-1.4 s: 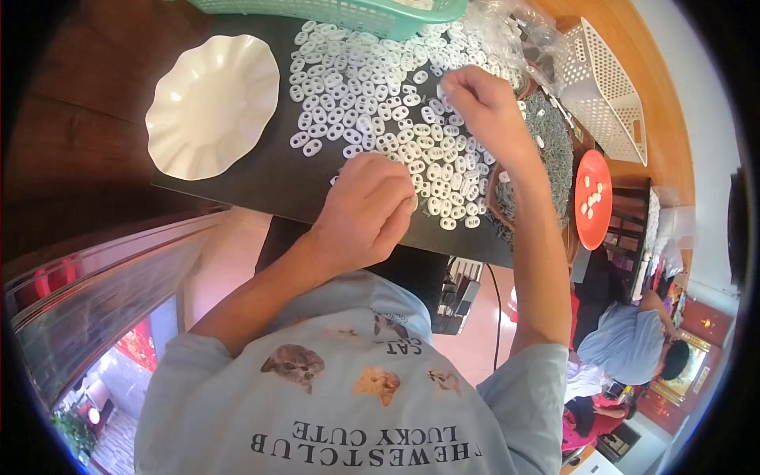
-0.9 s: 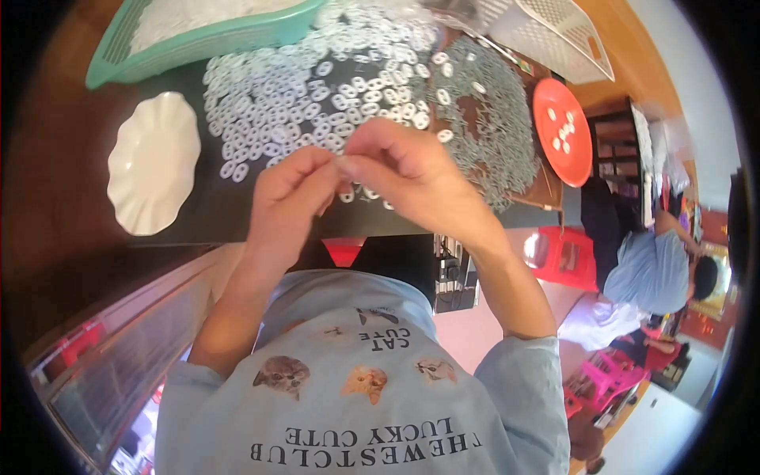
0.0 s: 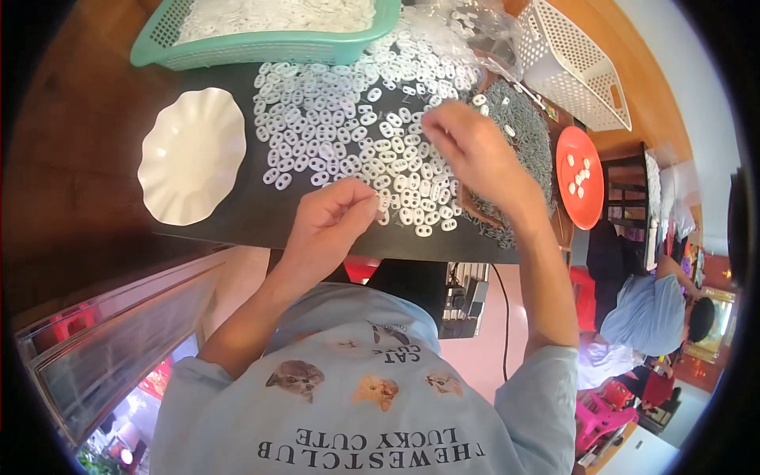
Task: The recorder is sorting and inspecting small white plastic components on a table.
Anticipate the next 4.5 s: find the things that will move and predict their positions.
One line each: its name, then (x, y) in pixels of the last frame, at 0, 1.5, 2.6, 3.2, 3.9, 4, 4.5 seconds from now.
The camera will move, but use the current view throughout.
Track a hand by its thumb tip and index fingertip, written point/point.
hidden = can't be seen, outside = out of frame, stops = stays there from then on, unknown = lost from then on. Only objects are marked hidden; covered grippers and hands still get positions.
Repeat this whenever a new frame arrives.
small white plastic cord-lock insert: (379, 205) (375, 185) (391, 176) (387, 177) (405, 186) stops
left hand: (376, 203)/(378, 211) (369, 189)/(377, 193) (383, 172)/(399, 166) (376, 170)/(394, 174) (400, 196)/(403, 203) (400, 196)/(403, 204) (403, 199)/(405, 209)
right hand: (432, 132)/(434, 126) (421, 102)/(426, 98) (411, 166)/(420, 164) (413, 183)/(406, 170) (415, 181)/(419, 186) stops

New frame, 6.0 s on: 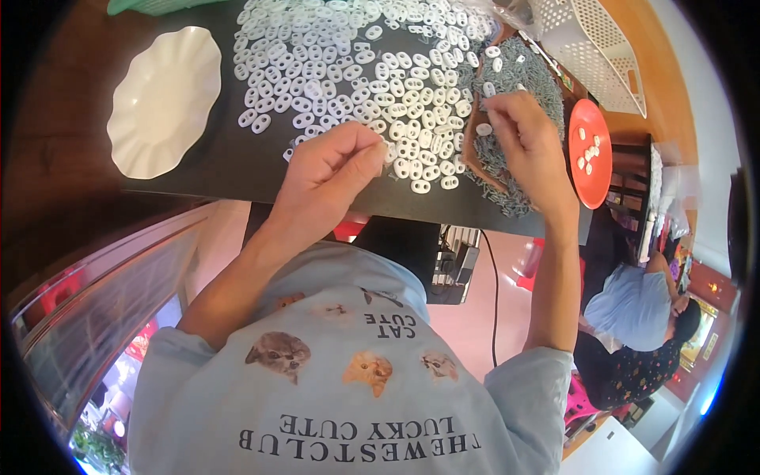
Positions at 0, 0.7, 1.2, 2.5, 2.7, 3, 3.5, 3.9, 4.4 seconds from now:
small white plastic cord-lock insert: (387, 148) (375, 144) (392, 154) (411, 155) (409, 156) (407, 153) (402, 158) hidden hidden
white oval two-hole cord-lock shell: hidden hidden (408, 81) (434, 144) (430, 148) (417, 147) (411, 155) (415, 165) (416, 173)
left hand: (381, 152)/(384, 166) (371, 154)/(371, 164) (383, 157)/(388, 167) (404, 160)/(405, 176) (402, 162)/(402, 178) (403, 163)/(402, 179) (390, 157)/(401, 172) (403, 155)/(401, 177) (405, 164)/(402, 182)
right hand: (498, 111)/(495, 101) (436, 93)/(425, 78) (412, 84)/(408, 72) (441, 140)/(435, 147) (439, 145)/(431, 149) (426, 150)/(422, 157) (405, 179)/(416, 151) (420, 187)/(423, 158) (422, 189)/(422, 162)

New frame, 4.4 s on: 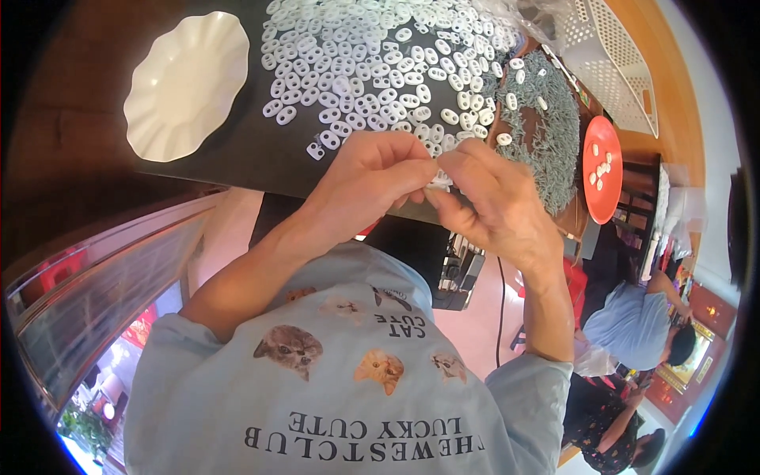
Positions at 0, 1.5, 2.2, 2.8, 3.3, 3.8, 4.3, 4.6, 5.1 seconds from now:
white oval two-hole cord-lock shell: (439, 177) hidden (455, 200) (449, 224) (442, 220) (441, 185) (438, 185) (437, 193) (437, 195)
left hand: (430, 167)/(425, 185) (420, 190)/(420, 213) (443, 200)/(437, 211) (457, 199)/(436, 223) (440, 219)/(427, 232) (433, 184)/(427, 202) (424, 175)/(430, 194) (431, 186)/(416, 209) (432, 182)/(415, 202)
right hand: (444, 193)/(446, 166) (412, 220)/(442, 210) (473, 198)/(458, 201) (463, 216)/(462, 215) (454, 223)/(451, 218) (448, 200)/(446, 209) (432, 208)/(450, 201) (420, 207)/(443, 191) (426, 209)/(442, 189)

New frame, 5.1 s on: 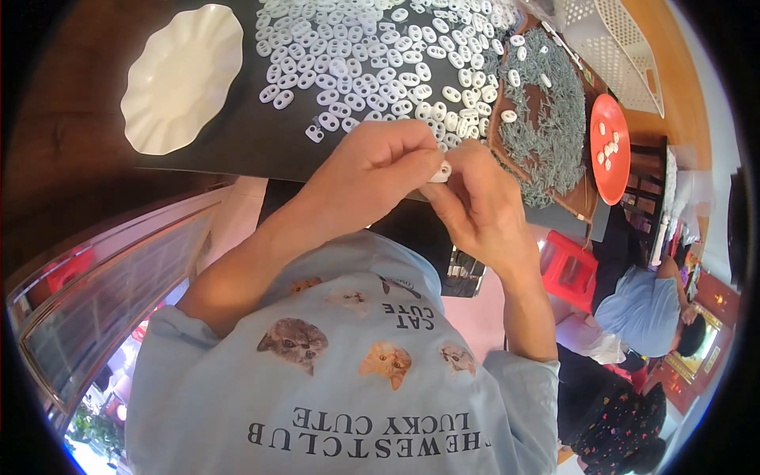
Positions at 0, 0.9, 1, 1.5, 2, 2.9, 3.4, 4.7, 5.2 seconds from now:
white oval two-hole cord-lock shell: (441, 172) (450, 167) (451, 166) (453, 165) (456, 164) (446, 164) (467, 160) (456, 165) (479, 160)
left hand: (435, 159)/(418, 180) (444, 153)/(424, 176) (445, 152)/(423, 175) (447, 152)/(436, 177) (451, 152)/(436, 176) (440, 147)/(424, 171) (471, 142)/(449, 164) (453, 152)/(430, 165) (468, 145)/(459, 162)
right hand: (431, 189)/(445, 166) (436, 189)/(458, 156) (438, 190)/(459, 156) (447, 177)/(459, 156) (468, 168)/(459, 170) (474, 162)/(460, 164) (481, 163)/(469, 173) (450, 179)/(464, 158) (475, 172)/(491, 146)

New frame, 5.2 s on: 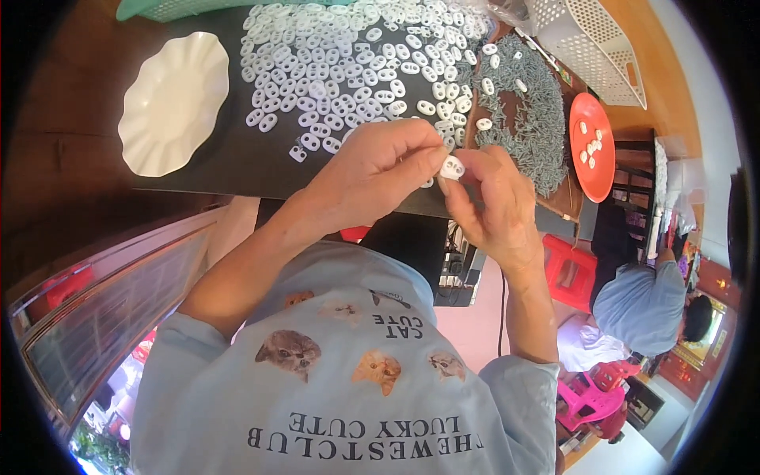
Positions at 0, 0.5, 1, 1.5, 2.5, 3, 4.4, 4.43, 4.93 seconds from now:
small white plastic cord-lock insert: hidden hidden hidden (380, 25) (399, 129) (390, 152) (358, 112) (359, 115) (341, 107)
left hand: (438, 155)/(432, 171) (380, 151)/(374, 153) (377, 156)/(372, 155) (377, 158)/(368, 159) (399, 156)/(395, 154) (387, 164)/(388, 171) (350, 107)/(366, 116) (351, 109)/(367, 117) (338, 102)/(356, 105)
right hand: (450, 180)/(462, 154) (572, 136)/(574, 140) (398, 32)/(398, 23) (389, 24)/(391, 19) (407, 138)/(419, 141) (408, 153)/(412, 146) (414, 45)/(415, 40) (410, 41)/(412, 35) (394, 38)/(401, 36)

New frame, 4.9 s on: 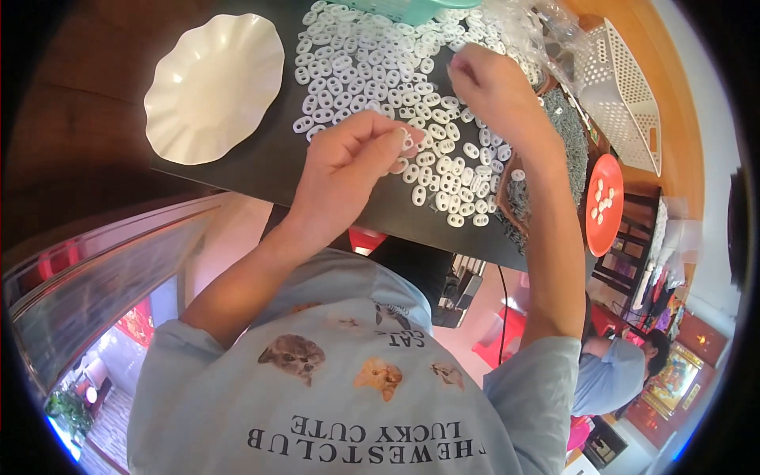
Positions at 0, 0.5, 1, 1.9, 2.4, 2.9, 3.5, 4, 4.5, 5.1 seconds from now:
small white plastic cord-lock insert: (406, 140) (430, 142) (442, 157) (441, 165) (441, 170) (442, 176) (440, 187) (439, 189) (440, 184) (426, 165)
left hand: (405, 135)/(419, 142) (418, 130)/(431, 141) (435, 161)/(438, 165) unknown
right hand: (460, 76)/(465, 74) (453, 160)/(446, 139) (472, 158)/(472, 160) (463, 161)/(465, 167) (452, 164)/(456, 176) (455, 175)/(454, 186) (448, 183)/(451, 190) (452, 192)/(457, 195) (450, 184)/(447, 197) (470, 93)/(475, 87)

